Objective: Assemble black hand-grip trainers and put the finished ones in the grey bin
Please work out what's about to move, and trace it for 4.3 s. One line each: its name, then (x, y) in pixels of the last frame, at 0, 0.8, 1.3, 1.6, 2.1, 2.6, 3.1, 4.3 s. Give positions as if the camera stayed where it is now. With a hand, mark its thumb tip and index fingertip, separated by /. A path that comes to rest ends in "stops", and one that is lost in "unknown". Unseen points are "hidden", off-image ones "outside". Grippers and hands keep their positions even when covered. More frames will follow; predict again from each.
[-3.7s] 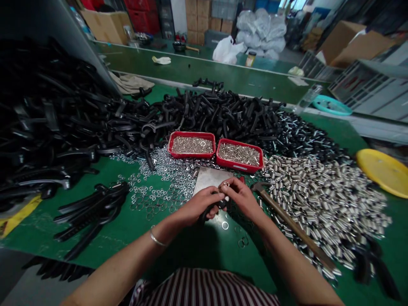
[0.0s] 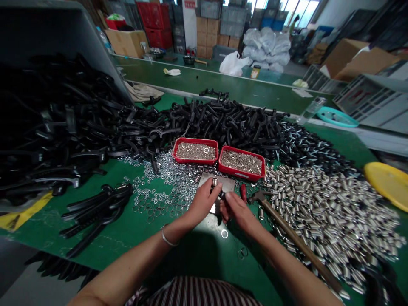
black hand-grip handle with socket: (219, 207) (219, 203) (220, 205) (220, 203) (210, 192) stops
claw hammer with wooden handle: (291, 233) (291, 233) (291, 233) (291, 233) (291, 233) (293, 231) (276, 217) (260, 207)
silver metal spring: (215, 182) (214, 183) (216, 186) (224, 187) stops
left hand: (221, 184)/(218, 189) (219, 184)/(218, 188) (221, 189)/(220, 192) (225, 191)/(224, 193) (228, 158)/(229, 161) (231, 156)/(232, 158) (217, 183)/(217, 185) (221, 200)/(214, 175)
right hand: (227, 194)/(225, 205) (224, 196)/(224, 206) (224, 201)/(225, 204) (225, 204)/(224, 207) (276, 215)/(272, 212) (274, 211)/(272, 205) (264, 209)/(260, 203) (245, 196)/(241, 187)

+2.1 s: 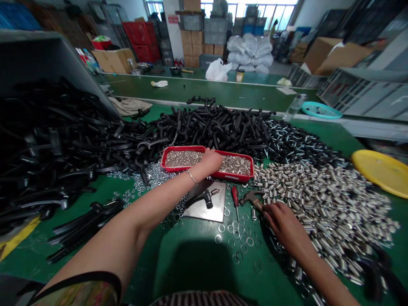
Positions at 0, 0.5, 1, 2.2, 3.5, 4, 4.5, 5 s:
black hand-grip handle with socket: (201, 197) (201, 197) (204, 196) (204, 196) (211, 219) (218, 216) (219, 218) (217, 212)
black hand-grip handle with curved head: hidden hidden hidden hidden (138, 173) (198, 199) (201, 196) (205, 191)
claw hammer with wooden handle: (284, 235) (281, 228) (257, 216) (243, 208) (231, 229) stops
silver metal spring: (215, 192) (215, 192) (215, 192) (215, 192) hidden (222, 188) stops
left hand: (216, 161)/(217, 164) (218, 159)/(220, 161) (206, 188)/(206, 189) (211, 205)/(202, 180) (143, 176)/(139, 167) (207, 189)/(208, 196) (208, 190)/(209, 198) (211, 191)/(209, 196)
right hand: (266, 214)/(263, 210) (265, 210)/(263, 203) (250, 209)/(248, 203) (233, 197)/(230, 189) (214, 198)/(215, 205) (219, 193)/(221, 198) (219, 196)/(221, 198) (219, 190)/(221, 196)

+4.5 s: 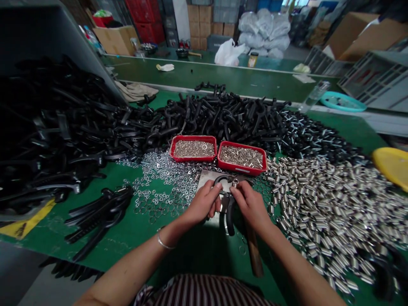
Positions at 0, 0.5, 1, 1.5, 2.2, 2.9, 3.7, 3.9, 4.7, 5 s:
black hand-grip handle with socket: (229, 212) (228, 206) (226, 223) (218, 205) stops
black hand-grip handle with curved head: (214, 189) (219, 184) (221, 202) (209, 193) stops
claw hammer with wooden handle: (251, 229) (251, 229) (251, 229) (251, 229) (251, 229) (251, 229) (247, 223) (254, 223) (274, 215) (265, 223)
silver metal spring: (234, 183) (233, 180) (228, 184) (223, 187) (223, 187) (223, 187) hidden hidden hidden hidden
adjusting bolt with black knob: hidden hidden hidden (231, 201) (231, 201) (231, 201) (231, 201) (231, 201) (226, 209) (225, 208)
left hand: (221, 184)/(221, 192) (224, 185)/(221, 189) (229, 212)/(219, 199) (223, 164)/(218, 165) (231, 151)/(231, 152) (217, 162)/(216, 162) (218, 188)/(216, 190) (221, 193)/(221, 196) (216, 205)/(216, 186) (216, 204)/(211, 180)
right hand: (232, 190)/(234, 192) (232, 184)/(234, 190) (226, 200)/(223, 202) (245, 158)/(246, 160) (242, 147)/(242, 148) (229, 180)/(230, 183) (240, 205)/(248, 196) (245, 199)/(250, 194) (258, 206)/(252, 186) (250, 212)/(239, 195)

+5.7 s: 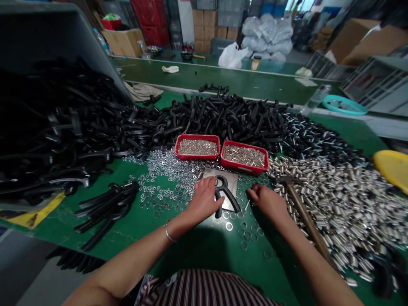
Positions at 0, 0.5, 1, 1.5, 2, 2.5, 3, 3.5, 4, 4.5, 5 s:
black hand-grip handle with socket: (219, 204) (214, 195) (215, 194) (215, 193) (215, 193) (214, 193) (215, 193) (215, 193) (215, 193) (215, 193) (214, 201)
red-handled screwdriver: (252, 194) (246, 171) (237, 171) (237, 161) (239, 172) (231, 165) (251, 182) stops
left hand: (222, 195)/(218, 180) (219, 190)/(218, 182) (219, 191)/(218, 181) (218, 195)/(219, 182) (219, 195)/(218, 181) (218, 195)/(218, 181) (202, 158)/(204, 156) (190, 147)/(191, 149) (190, 146)/(194, 146) (217, 181)/(217, 182) (220, 187)/(219, 188)
right hand: (248, 191)/(258, 195) (242, 169)/(243, 170) (232, 173)/(235, 173) (237, 159)/(232, 165) (234, 175)/(237, 174) (228, 166)/(230, 171) (257, 172)/(260, 171) (205, 148)/(206, 149) (206, 142)/(205, 142) (239, 180)/(239, 179) (235, 183)/(237, 184)

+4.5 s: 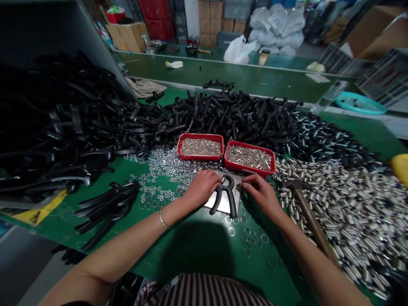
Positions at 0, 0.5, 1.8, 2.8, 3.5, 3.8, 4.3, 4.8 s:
claw hammer with wooden handle: (314, 226) (314, 226) (314, 226) (327, 221) (253, 214) (267, 216) stops
left hand: (221, 184)/(220, 185) (223, 190)/(222, 191) (196, 146)/(198, 146) (195, 141)/(196, 143) (210, 161)/(212, 162) (224, 172)/(225, 174) (227, 173)/(229, 175) (229, 174)/(229, 176)
right hand: (244, 184)/(244, 183) (240, 187)/(242, 189) (225, 189)/(224, 192) (308, 203)/(309, 202) (242, 200)/(246, 206) (257, 192)/(252, 201) (262, 195)/(255, 199) (258, 194)/(253, 199)

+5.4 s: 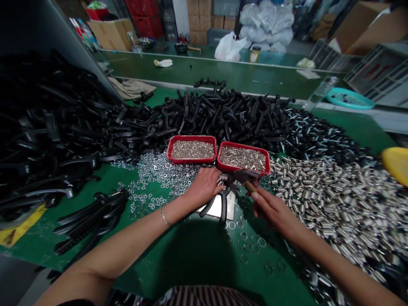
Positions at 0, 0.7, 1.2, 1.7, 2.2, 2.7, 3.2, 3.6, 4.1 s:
black hand-grip handle with socket: (210, 200) (210, 197) (210, 193) (138, 198) hidden hidden hidden hidden hidden
black hand-grip handle with curved head: (224, 201) (222, 204) (221, 203) (144, 213) hidden hidden hidden hidden hidden
claw hammer with wooden handle: (268, 212) (262, 209) (269, 208) (282, 206) (298, 214) stops
left hand: (223, 185)/(221, 178) (215, 200)/(207, 195) (210, 203)/(206, 201) (126, 210)/(123, 209) (50, 222)/(60, 209) (139, 204)/(147, 201) (161, 199)/(166, 198) (154, 198)/(160, 197) (158, 201)/(163, 201)
right hand: (253, 194)/(252, 202) (236, 198)/(240, 204) (245, 190)/(246, 200) (242, 208)/(238, 197) (172, 292)/(164, 287) outside/(179, 300) (231, 263)/(224, 254) (196, 181)/(191, 183) (186, 179)/(190, 176)

